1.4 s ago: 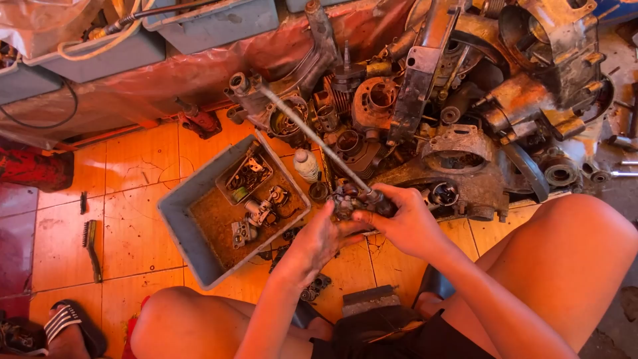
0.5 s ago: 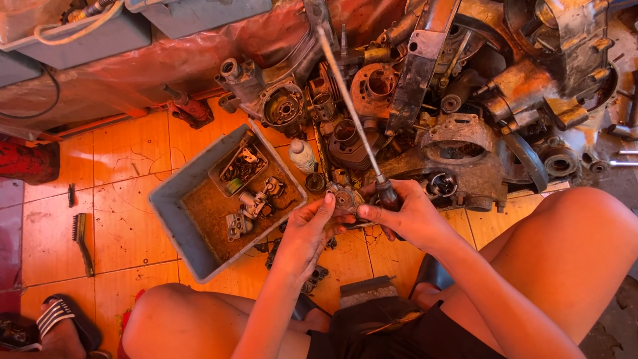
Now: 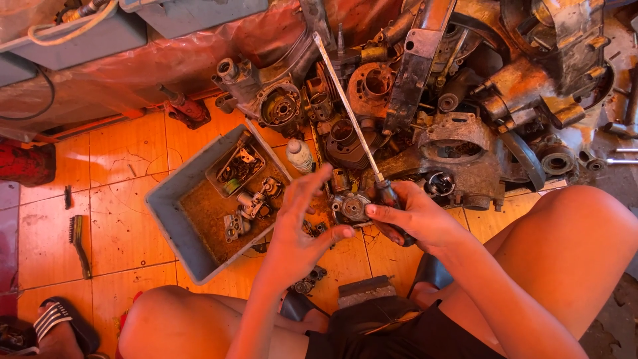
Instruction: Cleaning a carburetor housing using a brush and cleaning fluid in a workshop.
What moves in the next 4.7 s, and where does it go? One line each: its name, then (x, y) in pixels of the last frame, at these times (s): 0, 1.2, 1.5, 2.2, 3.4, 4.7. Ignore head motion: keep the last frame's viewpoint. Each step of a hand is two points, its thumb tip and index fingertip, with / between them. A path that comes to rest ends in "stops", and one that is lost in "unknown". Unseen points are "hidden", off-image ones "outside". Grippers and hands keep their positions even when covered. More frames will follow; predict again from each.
small metal carburetor housing: (351, 208) (305, 191) (255, 193) (242, 184) (278, 190) (323, 187)
long screwdriver with dark handle: (363, 144) (321, 155) (244, 141) (238, 140) stops
paintbrush with black handle: hidden hidden hidden hidden (318, 178) (356, 201)
left hand: (356, 228)/(328, 167) (287, 189)/(297, 189) (237, 193)/(249, 199) (229, 190)/(242, 192) (261, 179)/(286, 175) (307, 173)/(324, 186)
right hand: (367, 210)/(375, 220) (344, 186)/(355, 160) (265, 144)/(266, 136) (251, 120)/(257, 102) (311, 177)/(314, 180) (360, 208)/(360, 209)

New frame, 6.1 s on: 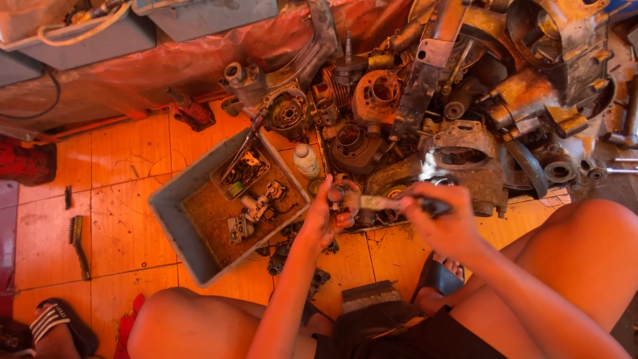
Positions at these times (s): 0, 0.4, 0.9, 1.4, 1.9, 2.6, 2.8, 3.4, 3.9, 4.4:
small metal carburetor housing: (341, 197) (342, 196) (338, 198) (337, 200) (336, 193) (339, 189) (333, 185) (334, 185) (337, 182) (331, 181)
paintbrush with black handle: (395, 204) (398, 186) (410, 180) (382, 203) (396, 184) (386, 192) (374, 205) (368, 209) (377, 189) (391, 198)
left hand: (329, 176)/(354, 188) (333, 179)/(356, 196) (333, 186)/(352, 198) (330, 183)/(346, 189) (328, 181)/(340, 187) (334, 176)/(341, 167) (330, 178)/(331, 168) (325, 172)/(335, 168) (331, 174)/(338, 161) (321, 177)/(327, 173)
right hand: (400, 202)/(397, 210) (413, 180)/(410, 190) (418, 177)/(416, 184) (391, 207)/(385, 207) (406, 183)/(409, 186) (390, 196)/(394, 199) (376, 212)/(381, 216) (369, 216)/(370, 216) (380, 198)/(379, 200) (395, 194)/(400, 202)

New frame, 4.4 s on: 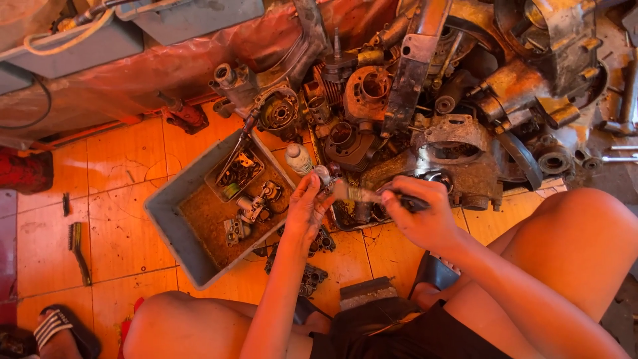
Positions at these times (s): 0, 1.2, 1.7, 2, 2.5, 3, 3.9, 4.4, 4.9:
small metal carburetor housing: (323, 181) (344, 186) (344, 191) (344, 195) (346, 196) (341, 195) (338, 194) (335, 187) (336, 183)
paintbrush with black handle: (379, 197) (400, 180) (387, 187) (387, 185) (402, 177) (396, 181) (387, 189) (391, 184) (371, 200)
left hand: (313, 177)/(319, 172) (337, 180)/(344, 175) (336, 184)/(340, 179) (340, 186)/(347, 179) (339, 190)/(349, 182) (338, 185)/(352, 181) (331, 181)/(343, 181) (321, 179)/(329, 183) (330, 179)/(336, 178)
right hand: (383, 193)/(388, 200) (406, 176)/(414, 182) (391, 185)/(391, 195) (394, 185)/(390, 189) (410, 173)/(408, 182) (410, 176)/(407, 184) (398, 185)/(398, 188) (402, 183)/(401, 188) (378, 203)/(377, 209)

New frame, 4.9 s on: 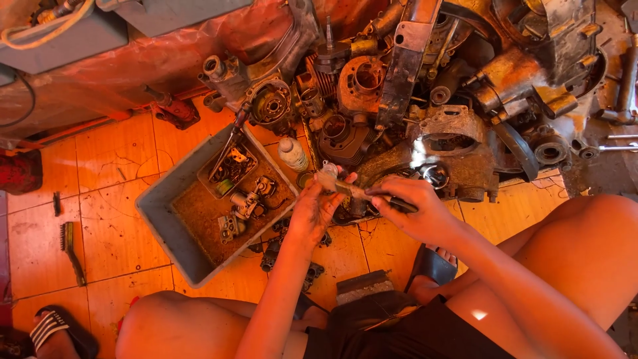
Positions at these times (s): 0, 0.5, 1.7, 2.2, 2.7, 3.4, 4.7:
small metal carburetor housing: (330, 177) (337, 175) (340, 176) (343, 179) (338, 186) (339, 194) (322, 192)
paintbrush with black handle: (365, 194) (383, 187) (379, 201) (376, 195) (395, 183) (382, 193) (372, 205)
left hand: (323, 173)/(330, 172) (297, 171)/(329, 164) (305, 178)/(333, 159) (297, 178)/(336, 163) (292, 178)/(334, 173) (308, 173)/(339, 178) (315, 182)/(314, 181)
right hand: (372, 198)/(372, 204) (391, 184)/(391, 189) (384, 204)/(385, 213) (384, 201)/(383, 206) (402, 184)/(402, 191) (390, 199)/(389, 207) (381, 214)/(382, 221)

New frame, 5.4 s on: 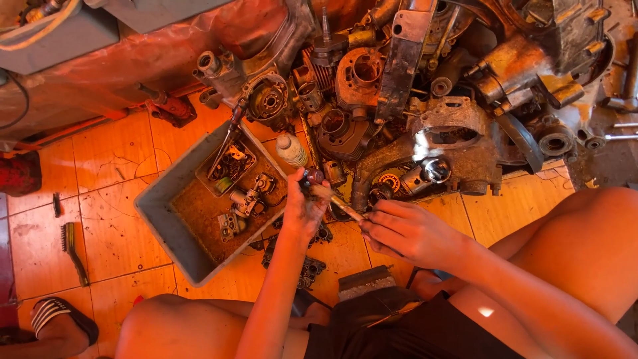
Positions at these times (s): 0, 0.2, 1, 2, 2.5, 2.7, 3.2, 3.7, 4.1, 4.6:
small metal carburetor housing: (313, 185) (315, 185) (321, 191) (342, 229) (347, 230) (343, 225) (340, 227) (339, 227) (325, 223) (327, 197)
paintbrush with black handle: (353, 213) (347, 218) (390, 192) (323, 167) (305, 173) (302, 170) (313, 166) (311, 163) (316, 173) (348, 163)
left hand: (301, 166)/(319, 177) (303, 166)/(321, 177) (309, 165)/(338, 185) (354, 201)/(354, 222) (355, 211)/(353, 220) (350, 206)/(352, 221) (339, 199)/(344, 218) (338, 202)/(341, 223) (313, 192)/(332, 215) (320, 174)/(336, 192)
right hand: (362, 234)/(366, 231) (360, 240)/(359, 239) (397, 197)/(396, 197) (326, 166)/(326, 166) (301, 170)/(306, 172) (298, 171)/(302, 173) (316, 158)/(321, 171) (315, 156)/(320, 163) (321, 179)/(320, 178) (353, 168)/(355, 168)

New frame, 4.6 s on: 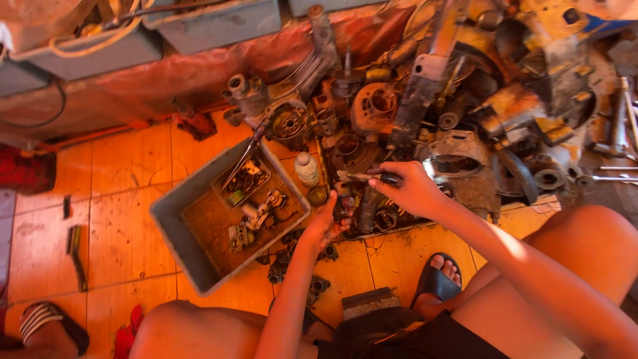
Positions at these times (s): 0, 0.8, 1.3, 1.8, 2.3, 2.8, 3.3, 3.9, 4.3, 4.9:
small metal carburetor housing: (342, 212) (338, 196) (340, 194) (338, 194) (336, 195) (345, 195) (350, 200) stops
paintbrush with black handle: (369, 177) (376, 214) (389, 216) (389, 216) (386, 209) (392, 214) (399, 210) (399, 191) (414, 185) (404, 195)
left hand: (337, 190)/(350, 208) (321, 182)/(341, 180) (323, 179)/(333, 184) (327, 174)/(335, 179) (327, 175)/(336, 191) (336, 176)/(349, 178) (344, 179)/(351, 173) (342, 178)/(348, 185) (347, 184)/(349, 191) (349, 183)/(354, 187)
right hand: (374, 183)/(374, 183) (381, 228)/(378, 223) (400, 226)/(399, 229) (394, 224)/(393, 224) (396, 220)/(391, 220) (398, 221)/(398, 225) (403, 215)/(405, 218) (411, 191)/(412, 201) (418, 185)/(423, 196) (413, 195)/(412, 201)

